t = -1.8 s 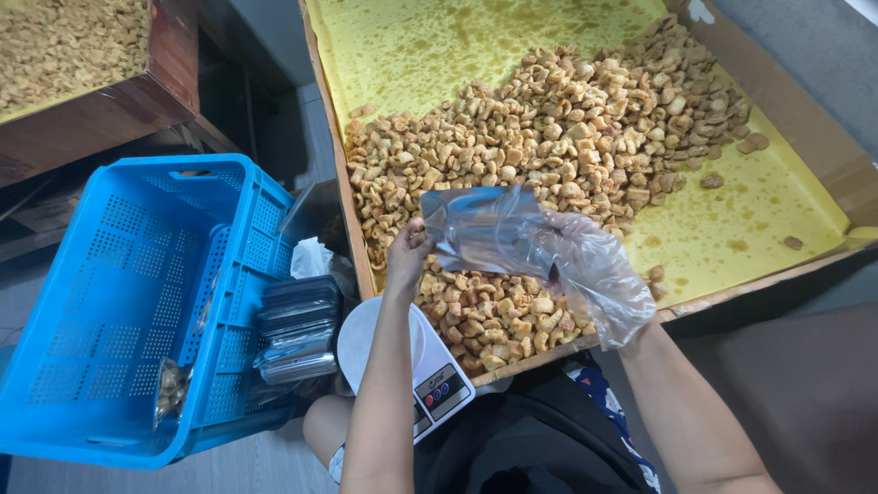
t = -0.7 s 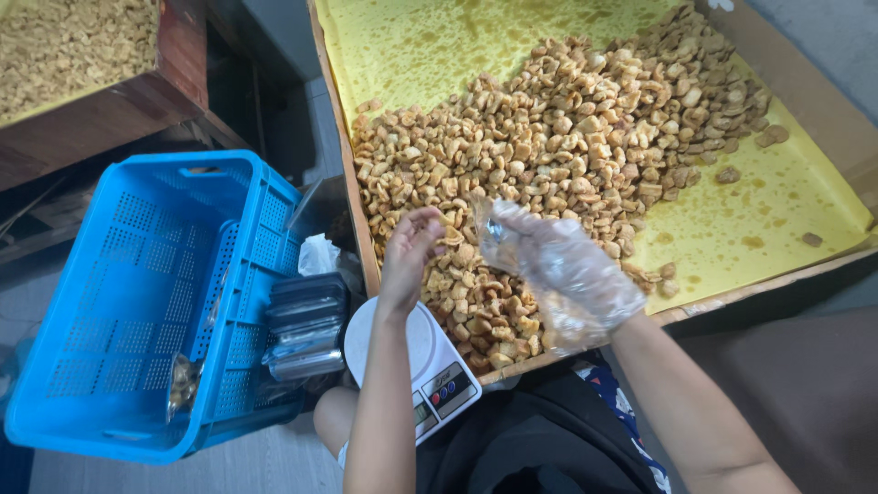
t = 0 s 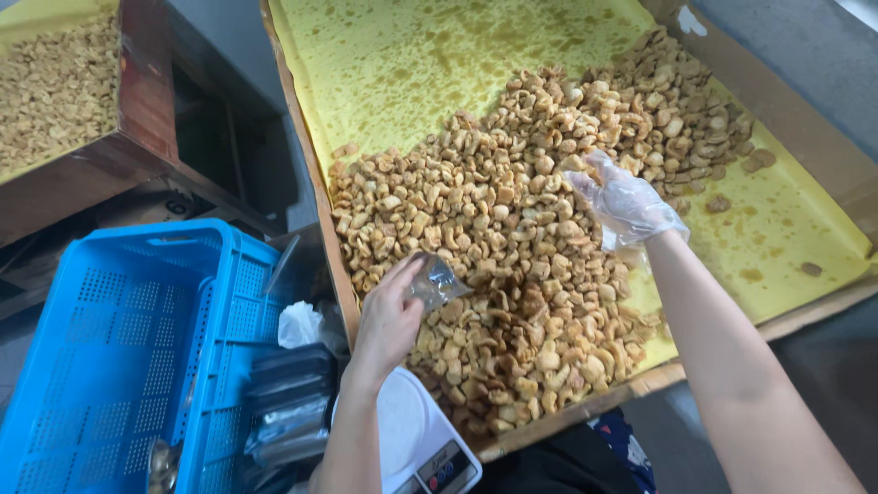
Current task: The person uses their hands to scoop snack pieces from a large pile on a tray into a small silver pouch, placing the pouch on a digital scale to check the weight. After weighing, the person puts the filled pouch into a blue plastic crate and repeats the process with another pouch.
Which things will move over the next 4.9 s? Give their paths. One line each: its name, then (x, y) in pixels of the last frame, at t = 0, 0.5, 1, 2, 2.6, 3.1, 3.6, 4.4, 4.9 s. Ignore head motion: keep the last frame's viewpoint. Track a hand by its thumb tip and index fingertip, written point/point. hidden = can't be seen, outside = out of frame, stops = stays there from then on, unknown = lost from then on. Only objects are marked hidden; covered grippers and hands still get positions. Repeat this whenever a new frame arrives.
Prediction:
silver pouch with clear front: (436, 284) (430, 268) (429, 276) (489, 275) (509, 271) (505, 268) (477, 274) (465, 275) (464, 277)
handful of golden snack pieces: hidden hidden (515, 276) (546, 235) (510, 266) hidden hidden hidden hidden
left hand: (410, 296)/(418, 259) (405, 285)/(410, 242) (402, 297)/(410, 251) (482, 296)/(473, 247) (505, 281)/(494, 243) (490, 276)/(485, 232) (458, 289)/(449, 242) (442, 291)/(433, 242) (439, 295)/(435, 242)
right hand: (577, 163)/(585, 149) (506, 240)/(525, 188) (509, 312)/(501, 285) (559, 212)/(536, 206) (507, 208)/(483, 196) (509, 185)/(505, 201) (587, 323)/(559, 268) (528, 302)/(536, 285) (520, 289)/(519, 271)

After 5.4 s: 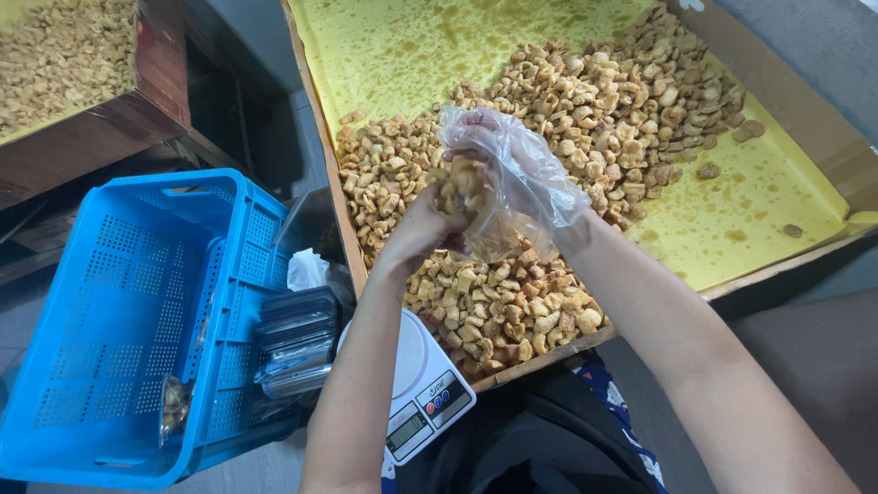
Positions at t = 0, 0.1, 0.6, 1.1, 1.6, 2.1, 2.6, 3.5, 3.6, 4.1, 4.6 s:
silver pouch with clear front: (476, 215) (474, 216) (458, 212) (451, 220) (439, 218) (468, 205) (456, 217) (463, 222) (463, 223) (473, 229) (454, 237)
left hand: (468, 222)/(461, 186) (458, 224)/(452, 185) (442, 222)/(434, 179) (433, 225)/(421, 183) (422, 230)/(411, 183) (454, 217)/(443, 179) (436, 217)/(440, 179) (442, 227)/(449, 184) (442, 228)/(448, 186) (449, 230)/(455, 192) (427, 235)/(438, 196)
right hand: (466, 130)/(454, 126) (464, 131)/(445, 123) (514, 217)/(516, 180) (521, 294)/(501, 269) (501, 221)/(491, 205) (462, 115)/(457, 117) (594, 286)/(556, 275) (563, 282)/(555, 277) (560, 240)/(550, 245) (441, 178)/(431, 163) (652, 228)/(657, 234)

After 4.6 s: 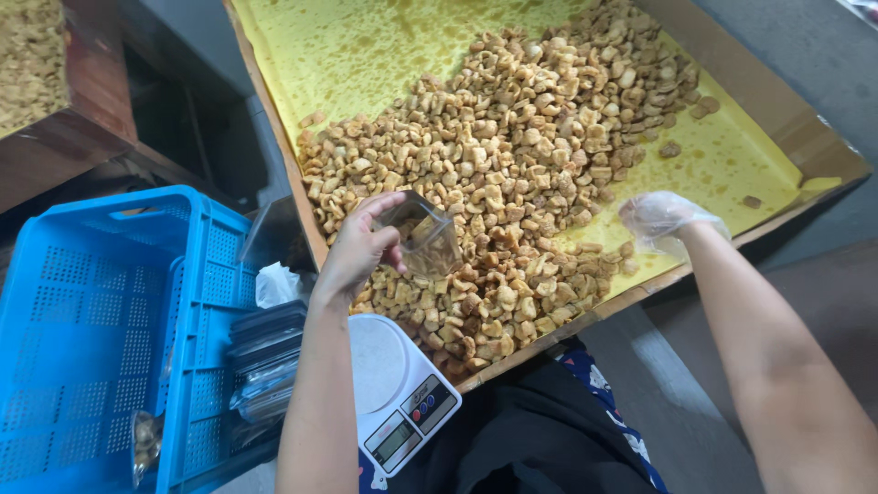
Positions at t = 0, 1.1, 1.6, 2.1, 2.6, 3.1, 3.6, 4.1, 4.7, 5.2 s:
silver pouch with clear front: (424, 237) (441, 232) (420, 224) (427, 228) (428, 245) (361, 289) (324, 357) stops
left hand: (395, 238)/(404, 196) (415, 232)/(428, 197) (393, 231)/(405, 194) (401, 241)/(411, 198) (392, 248)/(407, 209) (320, 319)/(321, 265) (277, 384)/(270, 337) (226, 367)/(254, 381) (248, 353)/(190, 311) (235, 380)/(155, 329)
right hand: (620, 212)/(625, 217) (419, 188)/(400, 157) (604, 245)/(603, 238) (568, 235)/(568, 229) (451, 193)/(436, 172) (459, 250)/(453, 238) (444, 297)/(437, 278) (464, 297)/(459, 282) (482, 268)/(474, 261) (450, 285)/(437, 270)

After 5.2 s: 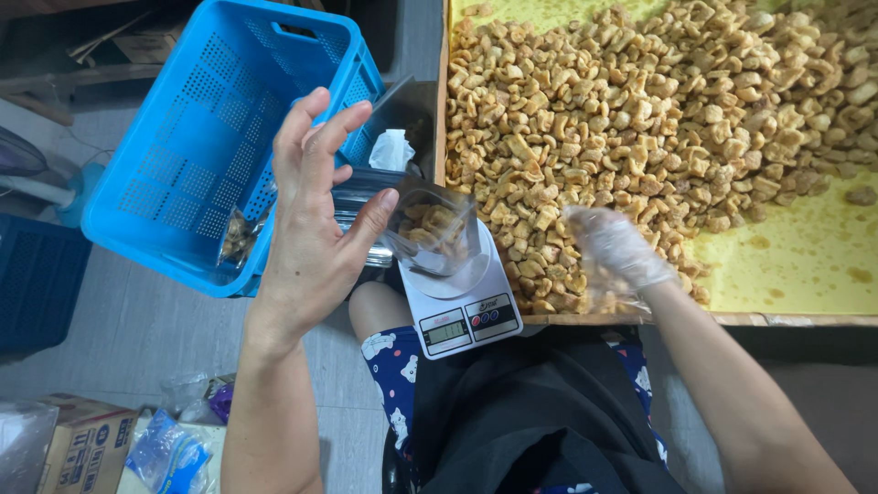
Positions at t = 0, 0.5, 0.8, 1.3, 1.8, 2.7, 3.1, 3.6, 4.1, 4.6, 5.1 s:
silver pouch with clear front: (435, 229) (435, 229) (435, 229) (445, 229) (474, 151) (474, 93) (490, 106) (498, 161) (463, 219) (451, 219) (445, 220)
left hand: (394, 197)/(364, 113) (374, 209)/(352, 136) (384, 212)/(375, 161) (444, 284)/(419, 235) (433, 95)/(397, 113) (510, 186)/(502, 160) (502, 169)/(453, 74) (464, 113)/(479, 101) (417, 222)/(450, 181) (418, 209)/(437, 189) (375, 193)/(388, 166)
right hand: (564, 227)/(554, 209) (424, 210)/(400, 178) (542, 175)/(516, 150) (572, 234)/(567, 227) (559, 228)/(537, 224) (563, 169)/(524, 157) (557, 175)/(520, 168) (552, 199)/(516, 192) (633, 250)/(621, 240) (580, 271)/(574, 254) (607, 246)/(616, 243)

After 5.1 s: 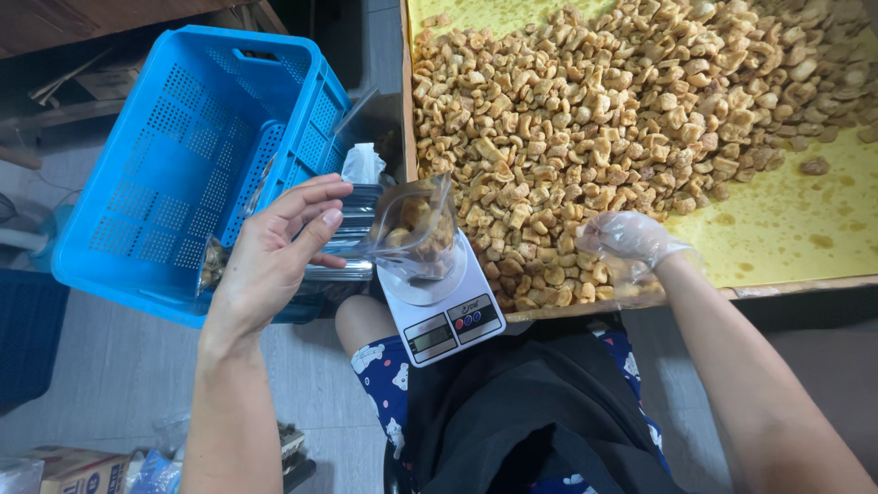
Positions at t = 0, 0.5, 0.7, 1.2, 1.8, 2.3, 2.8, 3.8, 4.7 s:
silver pouch with clear front: (416, 233) (416, 233) (416, 233) (416, 233) (416, 233) (416, 233) (416, 233) (416, 233) (420, 252)
left hand: (336, 216)/(348, 188) (324, 232)/(337, 201) (319, 229)/(330, 196) (333, 227)/(345, 193) (320, 235)/(333, 200) (321, 231)/(332, 196) (319, 240)/(329, 203) (352, 242)/(347, 189) (385, 191)/(361, 206)
right hand: (580, 243)/(588, 239) (540, 232)/(539, 217) (570, 226)/(555, 210) (581, 225)/(579, 219) (552, 257)/(558, 241) (571, 197)/(558, 190) (498, 221)/(503, 219) (503, 179)/(492, 157) (511, 239)/(501, 228)

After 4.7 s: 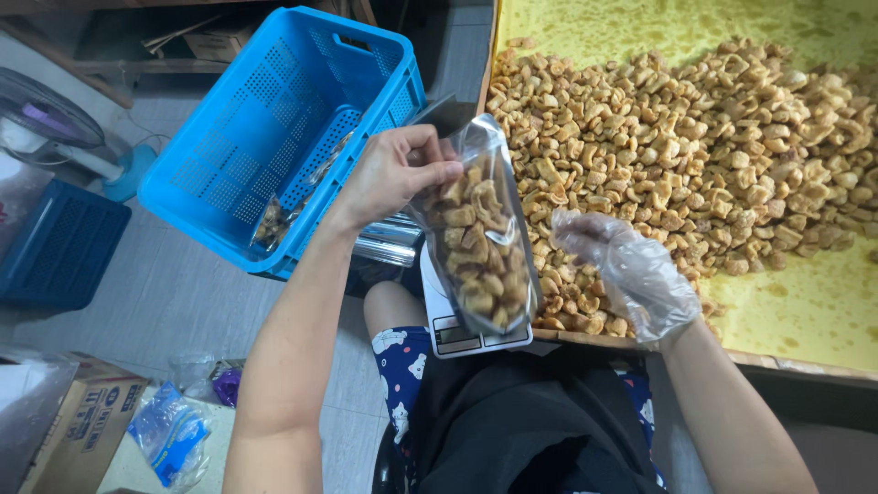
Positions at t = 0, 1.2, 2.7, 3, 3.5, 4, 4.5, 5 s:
silver pouch with clear front: (476, 233) (494, 365) (417, 252) (287, 139) (267, 148) (301, 201) (274, 182) (274, 182)
left hand: (460, 168)/(434, 178) (485, 299)/(490, 285) (384, 206)/(406, 196) (266, 112)/(281, 95) (259, 153)/(264, 135) (310, 203)/(303, 192) (270, 164)/(265, 163) (378, 268)/(376, 266)
right hand: (564, 240)/(555, 229) (520, 293)/(515, 289) (436, 191)/(421, 182) (315, 95)/(296, 83) (269, 129)/(264, 128) (311, 184)/(300, 182) (342, 104)/(336, 94) (555, 137)/(553, 131)

